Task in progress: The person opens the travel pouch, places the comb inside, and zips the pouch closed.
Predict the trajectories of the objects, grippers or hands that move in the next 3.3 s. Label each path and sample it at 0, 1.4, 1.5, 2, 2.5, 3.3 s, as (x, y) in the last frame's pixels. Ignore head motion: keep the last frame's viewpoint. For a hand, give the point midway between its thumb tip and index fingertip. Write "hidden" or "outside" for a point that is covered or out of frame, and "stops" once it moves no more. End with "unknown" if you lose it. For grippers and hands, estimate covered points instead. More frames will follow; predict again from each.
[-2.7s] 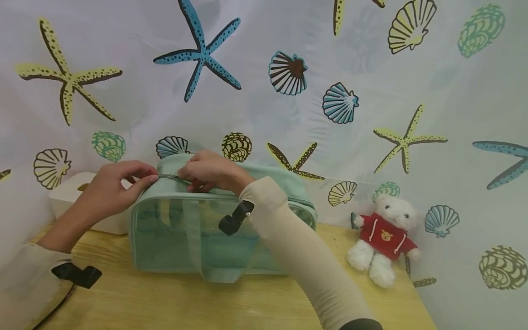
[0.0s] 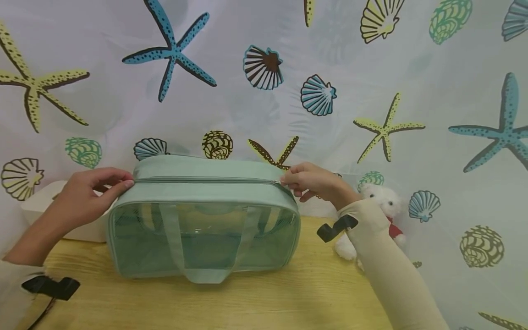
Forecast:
right hand: (272, 180) (292, 205) (293, 206) (287, 220) (279, 224) unknown

